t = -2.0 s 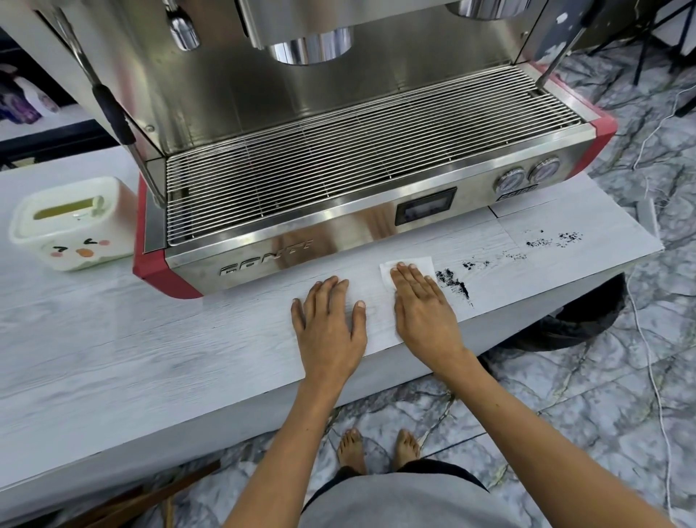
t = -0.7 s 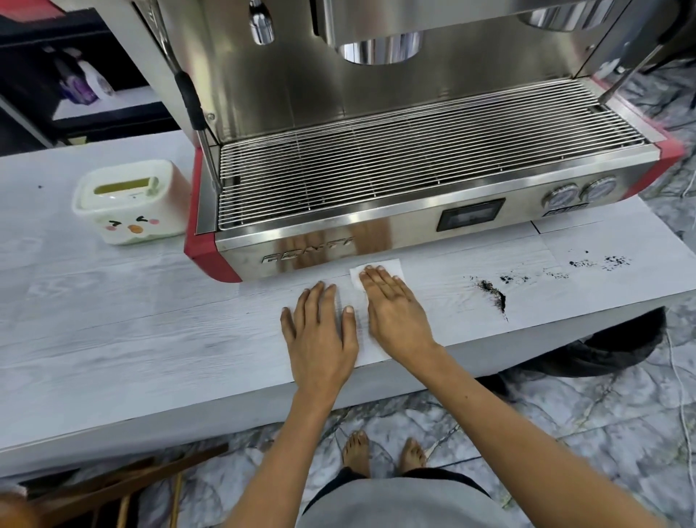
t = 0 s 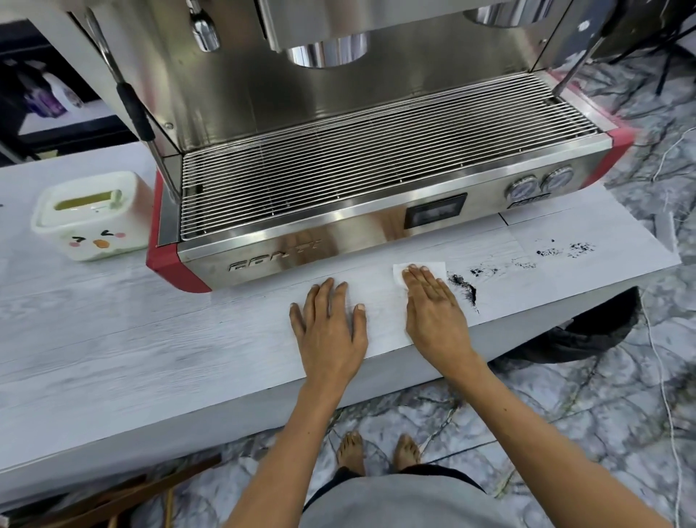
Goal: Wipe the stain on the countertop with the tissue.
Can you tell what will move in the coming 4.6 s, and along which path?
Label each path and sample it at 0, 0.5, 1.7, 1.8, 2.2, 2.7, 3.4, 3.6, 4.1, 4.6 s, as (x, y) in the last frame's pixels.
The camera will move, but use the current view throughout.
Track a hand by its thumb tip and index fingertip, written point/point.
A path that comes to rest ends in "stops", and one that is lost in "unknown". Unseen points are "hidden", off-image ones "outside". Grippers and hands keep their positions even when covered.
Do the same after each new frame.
white tissue: (419, 275) (447, 272) (451, 284) (457, 283) (471, 278) (488, 272) (441, 276) (440, 276) (461, 264) (487, 258)
left hand: (356, 307)/(342, 286) (372, 304)/(358, 283) (391, 303)/(377, 282) (400, 303)/(386, 279) (420, 298)/(402, 273) (414, 298)/(396, 275) (412, 298)/(395, 277) (411, 296)/(395, 277) (425, 288)/(408, 268) (434, 290)/(417, 269)
right hand: (416, 296)/(412, 275) (448, 296)/(440, 274) (448, 307)/(441, 284) (453, 305)/(447, 282) (469, 300)/(461, 277) (488, 293)/(475, 273) (447, 294)/(434, 274) (438, 299)/(429, 277) (455, 285)/(447, 265) (482, 275)/(473, 258)

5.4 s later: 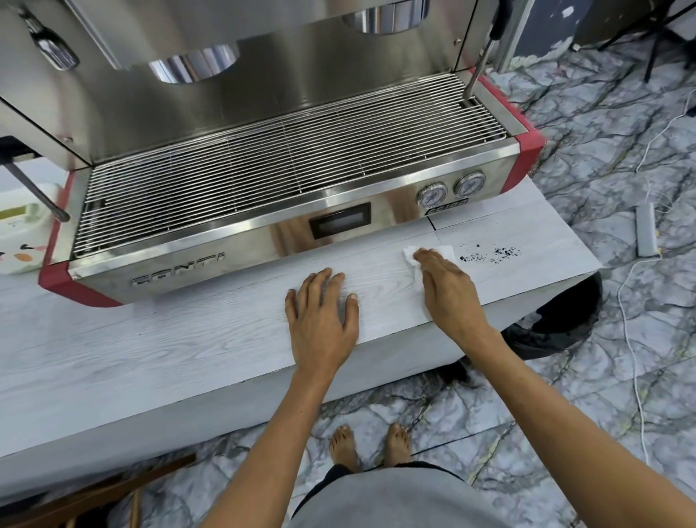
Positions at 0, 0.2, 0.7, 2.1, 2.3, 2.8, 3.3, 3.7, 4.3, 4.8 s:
white tissue: (427, 259) (418, 264) (402, 282) (450, 267) (457, 266) (463, 265) (420, 271) (433, 254) (462, 248) (445, 250)
left hand: (349, 298)/(338, 278) (349, 298)/(338, 277) (349, 298)/(339, 278) (386, 291)/(373, 270) (389, 290)/(376, 268) (389, 291)/(376, 269) (388, 289)/(374, 269) (388, 288)/(375, 268) (393, 284)/(378, 263) (392, 283)/(378, 263)
right hand: (430, 272)/(419, 257) (428, 275)/(415, 260) (397, 309)/(392, 287) (447, 292)/(438, 272) (454, 289)/(444, 270) (470, 276)/(459, 257) (420, 293)/(416, 270) (431, 278)/(427, 256) (460, 270)/(455, 251) (456, 268)/(443, 246)

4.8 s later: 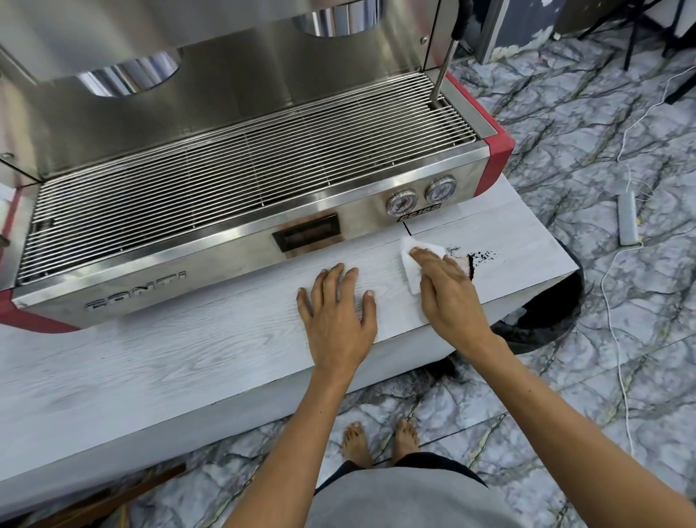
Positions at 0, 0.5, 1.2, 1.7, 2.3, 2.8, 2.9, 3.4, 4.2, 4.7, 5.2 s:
white tissue: (419, 258) (410, 256) (444, 246) (452, 246) (405, 278) (432, 277) (439, 273) (465, 265) (455, 265) (437, 269) (445, 260)
left hand: (366, 293)/(352, 273) (366, 294)/(351, 273) (366, 295)/(351, 272) (368, 293)/(352, 269) (367, 296)/(352, 270) (388, 293)/(373, 268) (393, 291)/(378, 266) (395, 290)/(379, 266) (395, 293)/(380, 270) (396, 294)/(381, 271) (413, 286)/(396, 264)
right hand: (430, 276)/(417, 253) (402, 277)/(404, 257) (440, 269)/(439, 247) (453, 267)/(446, 248) (402, 306)/(399, 281) (435, 305)/(427, 280) (442, 302)/(433, 279) (472, 291)/(459, 271) (470, 283)/(455, 263) (437, 292)/(437, 270) (448, 284)/(445, 260)

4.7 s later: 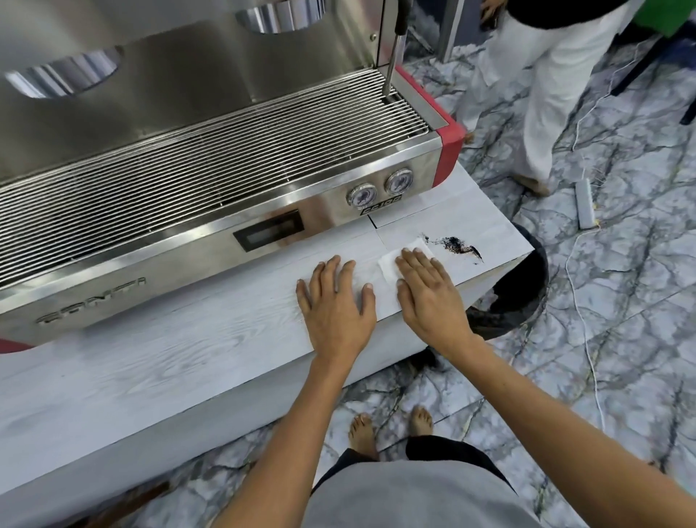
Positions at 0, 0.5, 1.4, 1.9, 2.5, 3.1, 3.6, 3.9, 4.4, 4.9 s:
white tissue: (402, 259) (410, 250) (457, 230) (474, 222) (418, 240) (438, 221) (461, 213) (418, 225) (420, 220) (450, 210)
left hand: (364, 286)/(348, 265) (380, 277)/(363, 257) (396, 269)/(379, 248) (396, 267)/(379, 248) (395, 265)/(378, 248) (394, 266)/(378, 249) (394, 267)/(378, 249) (395, 265)/(378, 248) (393, 264)/(375, 247) (402, 261)/(384, 244)
right hand: (403, 281)/(402, 261) (414, 273)/(410, 250) (463, 251)/(453, 232) (479, 238)/(468, 223) (420, 260)/(414, 240) (442, 240)/(434, 219) (466, 231)/(456, 213) (429, 243)/(418, 224) (420, 239)/(416, 223) (457, 229)/(447, 205)

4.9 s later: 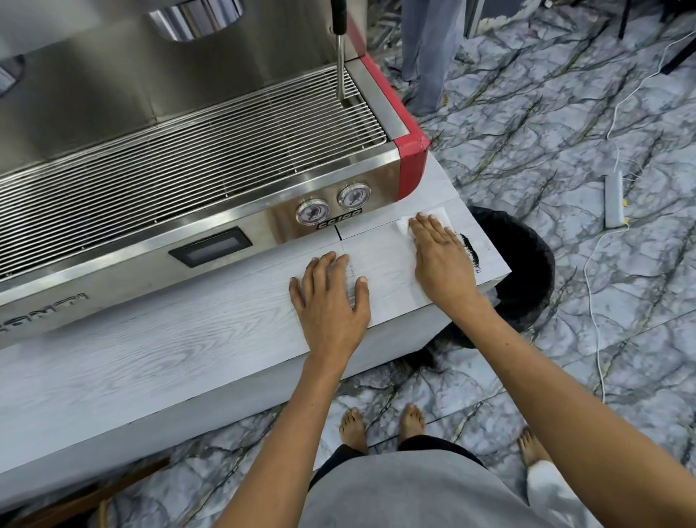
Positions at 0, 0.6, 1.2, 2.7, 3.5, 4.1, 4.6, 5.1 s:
white tissue: (422, 223) (440, 217) (416, 255) (475, 240) (424, 247) (475, 216) (444, 248) (457, 234)
left hand: (359, 280)/(345, 259) (389, 268)/(373, 247) (387, 266)/(373, 247) (405, 258)/(390, 239) (395, 252)/(381, 237) (396, 252)/(382, 237) (393, 250)/(379, 237) (397, 254)/(384, 238)
right hand: (428, 245)/(419, 217) (450, 238)/(437, 212) (417, 277)/(413, 255) (498, 248)/(484, 237) (425, 271)/(420, 252) (491, 235)/(474, 216) (447, 272)/(436, 251) (457, 255)/(452, 233)

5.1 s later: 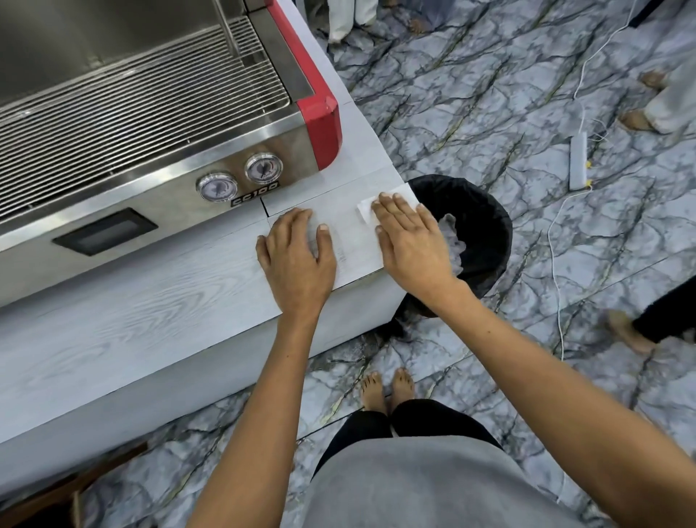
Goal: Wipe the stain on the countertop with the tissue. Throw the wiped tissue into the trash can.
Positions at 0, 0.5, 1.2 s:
white tissue: (385, 205) (431, 196) (498, 194)
left hand: (321, 229)/(310, 213) (358, 222)/(345, 202) (490, 195)/(474, 183)
right hand: (384, 227)/(381, 203) (443, 207)/(433, 192) (507, 202)/(499, 192)

